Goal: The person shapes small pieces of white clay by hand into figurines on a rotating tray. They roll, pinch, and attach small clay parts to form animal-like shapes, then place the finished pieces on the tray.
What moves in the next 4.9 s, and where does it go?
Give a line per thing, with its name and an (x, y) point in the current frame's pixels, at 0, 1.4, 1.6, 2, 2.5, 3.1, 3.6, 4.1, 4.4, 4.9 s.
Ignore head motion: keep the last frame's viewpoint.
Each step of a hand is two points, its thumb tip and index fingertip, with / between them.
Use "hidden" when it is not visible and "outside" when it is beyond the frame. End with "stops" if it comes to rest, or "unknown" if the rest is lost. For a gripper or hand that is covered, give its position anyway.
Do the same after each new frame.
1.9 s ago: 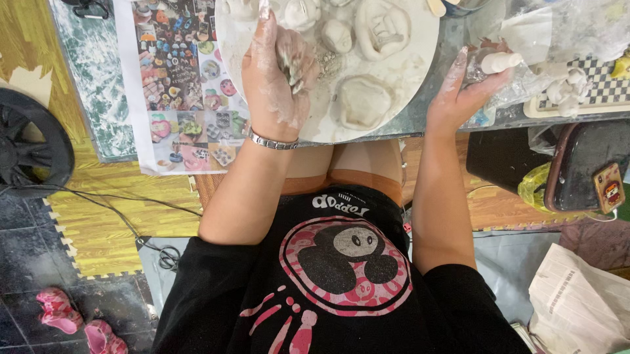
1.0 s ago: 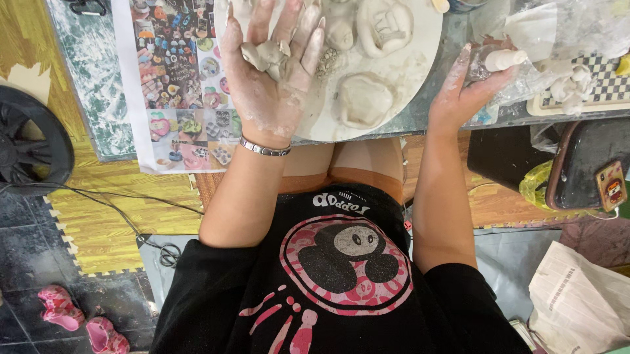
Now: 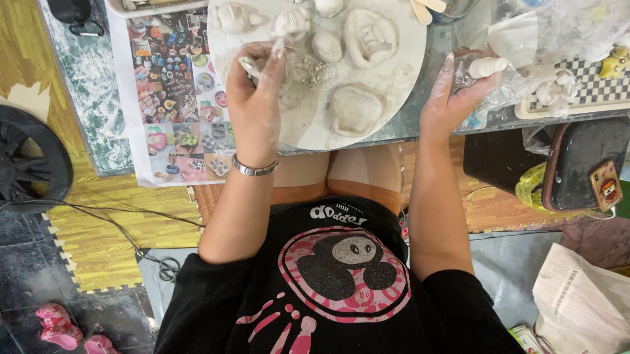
small lump of grey-white clay: (252, 70) (271, 85) (260, 88) (251, 74) (262, 80) (268, 84) (289, 83) stops
clear spray bottle with white nozzle: (472, 72) (467, 71) (463, 76) (468, 70) (468, 73) (475, 84) (372, 137) (331, 123) stops
left hand: (279, 50)/(281, 55) (280, 90)/(272, 64) (276, 85)/(264, 73) (220, 55)/(238, 40) (244, 56)/(256, 54) (226, 49)/(268, 82) (256, 61)/(292, 52) (263, 59)/(305, 47) stops
right hand: (449, 66)/(498, 60) (445, 69)/(489, 62) (440, 68)/(486, 59) (446, 63)/(490, 55) (447, 67)/(491, 59) (456, 75)/(522, 68) (347, 147)/(391, 75) (305, 121)/(324, 80) (306, 121)/(324, 78) (305, 124)/(325, 87)

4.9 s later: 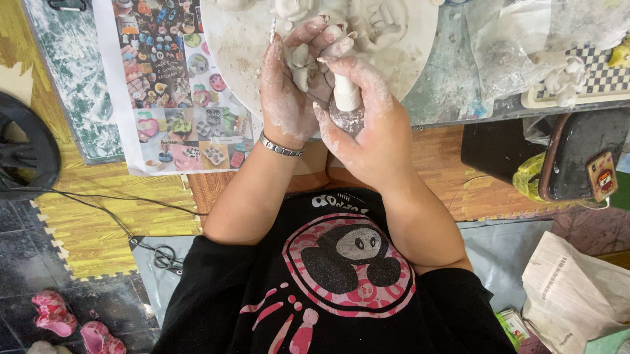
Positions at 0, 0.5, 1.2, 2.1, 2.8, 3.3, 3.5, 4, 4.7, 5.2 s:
small lump of grey-white clay: (301, 67) (298, 66) (298, 76) hidden hidden (403, 40) (381, 60) (334, 85) (334, 161) (334, 153)
clear spray bottle with white nozzle: (348, 113) (482, 71) (490, 73) stops
left hand: (272, 39)/(316, 26) (270, 39)/(314, 25) (271, 43)/(314, 14) (295, 90)/(366, 75) (265, 92)/(308, 70) (262, 98)/(283, 75) (268, 106)/(286, 82) (332, 97)/(338, 46) (246, 84)/(269, 83) (229, 78)/(262, 83)
right hand: (317, 111)/(341, 70) (453, 58)/(554, 33) (497, 74)/(580, 75) (402, 60)/(394, 69) (426, 30)/(419, 52) (439, 22)/(413, 11) (405, 39)/(386, 44) (340, 86)/(335, 22) (343, 174)/(355, 161) (334, 168)/(338, 144)

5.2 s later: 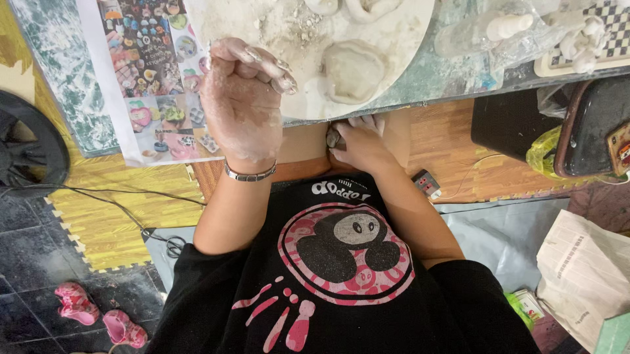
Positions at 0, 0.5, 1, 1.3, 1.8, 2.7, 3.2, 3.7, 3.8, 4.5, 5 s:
small lump of grey-white clay: (335, 138) (336, 139) (353, 134) (283, 102) (278, 59) (306, 59) (311, 57) (311, 61) (309, 58) (304, 60) (326, 84)
clear spray bottle with white nozzle: (479, 34) (479, 34) (479, 34) (479, 34) (492, 28) (350, 108) (346, 102) (420, 86) (479, 61) (493, 39) (493, 39)
left hand: (210, 60)/(246, 63) (215, 65)/(248, 72) (290, 81)/(339, 82) (246, 41)/(293, 50) (247, 43)/(273, 31) (265, 53)/(305, 31) (273, 50)/(316, 18) (275, 47)/(310, 18) (273, 50)/(307, 14) (287, 54)/(300, 22) (232, 76)/(333, 54)
right hand: (334, 153)/(338, 129) (337, 155)/(342, 135) (340, 145)/(356, 113) (361, 138)/(387, 63) (457, 49)/(532, 16) (328, 121)/(365, 67) (331, 94)/(339, 63) (388, 60)/(421, 50) (456, 41)/(512, 35) (477, 77)/(521, 47) (288, 96)/(297, 78)

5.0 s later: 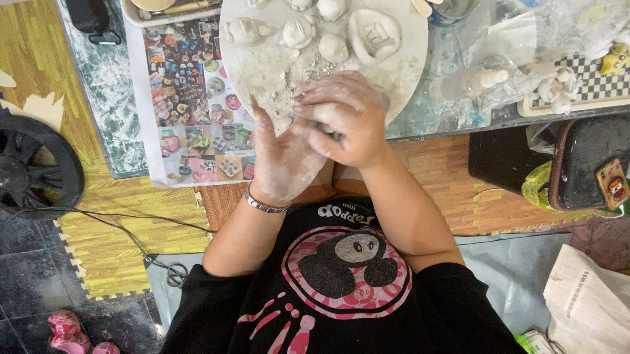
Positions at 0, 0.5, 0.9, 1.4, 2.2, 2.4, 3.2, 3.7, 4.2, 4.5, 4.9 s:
small lump of grey-white clay: (327, 118) (318, 123) (311, 127) (302, 132) (318, 114) (321, 110) hidden hidden hidden (306, 98) (255, 95)
left hand: (248, 112)/(333, 94) (260, 125)/(301, 81) (243, 96)/(249, 48) (275, 97)/(295, 58) (284, 89)/(294, 52) (291, 109)/(294, 56) (278, 91)/(262, 33) (306, 93)/(300, 51) (320, 110)/(322, 82) (284, 68)/(313, 85) (206, 52)/(247, 94)
right hand: (295, 128)/(302, 113) (372, 42)/(371, 80) (267, 122)/(258, 83) (306, 155)/(308, 70) (290, 182)/(312, 80) (318, 125)/(335, 25) (252, 158)/(238, 97) (292, 111)/(293, 38) (311, 104)/(343, 11) (339, 94)/(368, 23) (382, 63)/(364, 41)

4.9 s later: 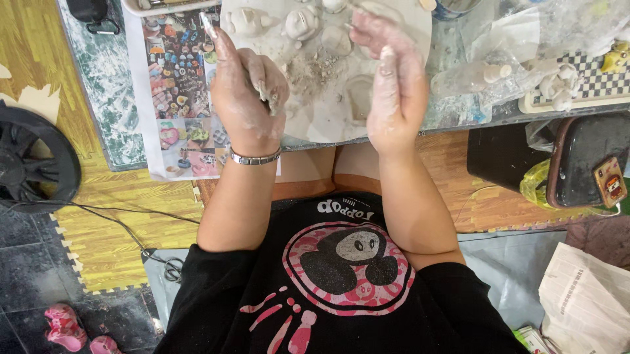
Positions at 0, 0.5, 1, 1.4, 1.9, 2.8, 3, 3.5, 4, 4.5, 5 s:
small lump of grey-white clay: (258, 87) (237, 81) (272, 85) (283, 92) (303, 97) (299, 106) (298, 106) (294, 106) (295, 107) (302, 110) (302, 107)
left hand: (210, 42)/(250, 85) (184, 57)/(243, 52) (240, 57)/(278, 41) (261, 64)/(293, 56) (287, 65)/(325, 58) (287, 79)/(314, 67) (285, 80)/(311, 68) (282, 82)/(310, 68) (283, 79)/(308, 65) (301, 87)/(309, 64) (286, 81)/(309, 70)
right hand: (389, 56)/(371, 33) (342, 114)/(348, 88) (343, 111)/(351, 93) (340, 110)/(346, 96) (312, 109)/(311, 91) (310, 106)/(320, 95) (314, 102)/(315, 87) (316, 104)/(318, 96) (313, 107)/(320, 98) (314, 107)/(327, 94) (325, 103)/(325, 91)

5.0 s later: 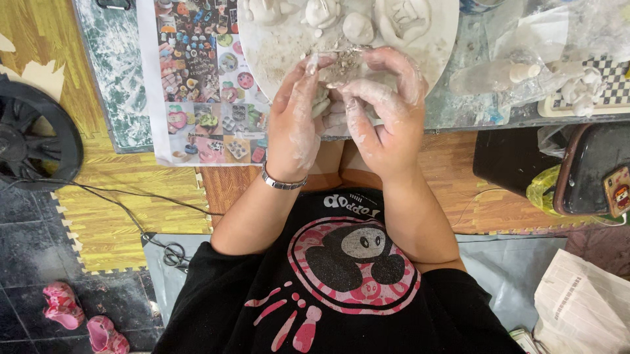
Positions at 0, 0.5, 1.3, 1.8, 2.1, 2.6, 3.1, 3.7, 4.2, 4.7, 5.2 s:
small lump of grey-white clay: (321, 100) (311, 100) (355, 113) (374, 102) (385, 95) (402, 85) (394, 92) (379, 110) (365, 126) (360, 128) (360, 129)
left hand: (307, 72)/(331, 61) (278, 69)/(326, 54) (305, 92)/(348, 48) (355, 113)/(348, 16) (359, 142)/(316, 16) (371, 151)/(337, 63) (349, 122)/(333, 47) (310, 80)/(337, 33) (289, 95)/(374, 75) (293, 98)/(367, 73) (299, 98)/(374, 80)
right hand: (348, 98)/(350, 86) (330, 108)/(327, 87) (342, 129)/(342, 51) (370, 114)/(403, 5) (367, 93)/(379, 15) (439, 52)/(408, 70) (410, 56)/(400, 79) (304, 153)/(295, 99) (322, 157)/(331, 95) (320, 137)/(338, 109) (320, 133)/(341, 107)

